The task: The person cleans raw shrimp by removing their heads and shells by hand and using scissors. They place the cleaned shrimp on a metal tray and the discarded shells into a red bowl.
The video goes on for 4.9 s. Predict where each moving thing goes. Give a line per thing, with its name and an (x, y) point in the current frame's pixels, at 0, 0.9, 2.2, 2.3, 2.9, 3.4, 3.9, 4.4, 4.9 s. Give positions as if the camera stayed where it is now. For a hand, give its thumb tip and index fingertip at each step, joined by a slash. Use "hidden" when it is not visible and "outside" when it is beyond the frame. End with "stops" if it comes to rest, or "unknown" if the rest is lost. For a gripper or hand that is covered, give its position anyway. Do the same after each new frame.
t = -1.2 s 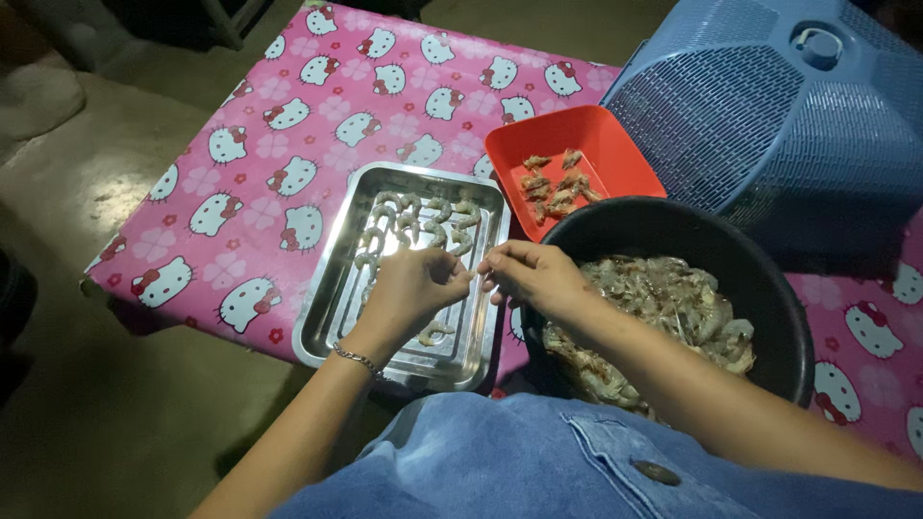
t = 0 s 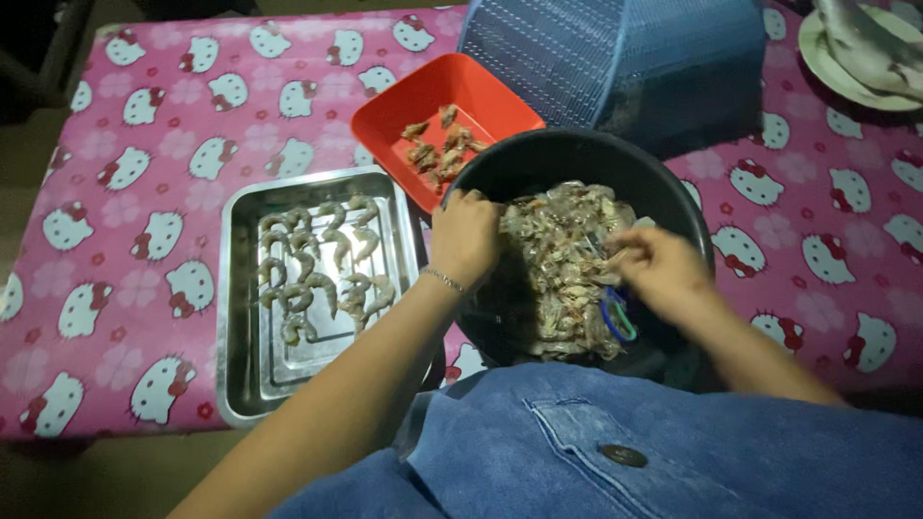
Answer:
raw grey shrimp: hidden hidden (583, 250) (584, 237) (572, 242) (556, 232) (591, 239) (575, 230) (560, 234)
left hand: (485, 228)/(499, 211) (478, 243)/(482, 213) (486, 242)/(490, 218) (488, 240)/(495, 216) (532, 230)/(532, 234) (518, 230)/(531, 231) (504, 242)/(508, 236) (565, 244)/(548, 215) (560, 237)/(536, 229)
right hand: (622, 256)/(610, 243) (561, 275)/(555, 247) (572, 267)/(573, 248) (572, 249)/(570, 242) (572, 252)/(560, 231) (564, 234)/(550, 212) (601, 216)/(581, 224) (585, 231)/(569, 237) (571, 233)/(556, 231)

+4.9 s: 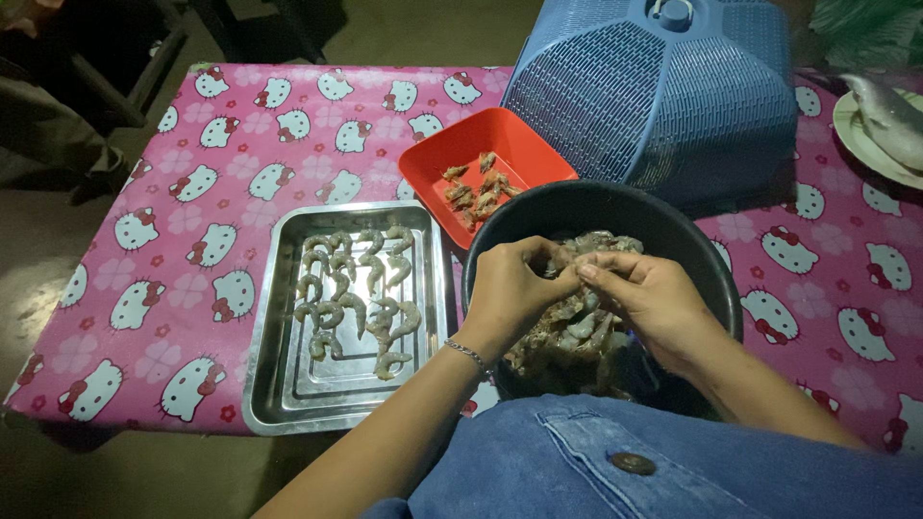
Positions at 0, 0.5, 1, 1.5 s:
raw grey shrimp: (580, 271) (590, 271) (604, 272) (589, 293)
left hand: (579, 273)/(557, 265) (534, 249)/(524, 250) (525, 194)/(520, 177) (577, 295)/(570, 278)
right hand: (590, 271)/(576, 269) (599, 269)/(585, 268) (609, 276)/(595, 252) (600, 284)/(589, 283)

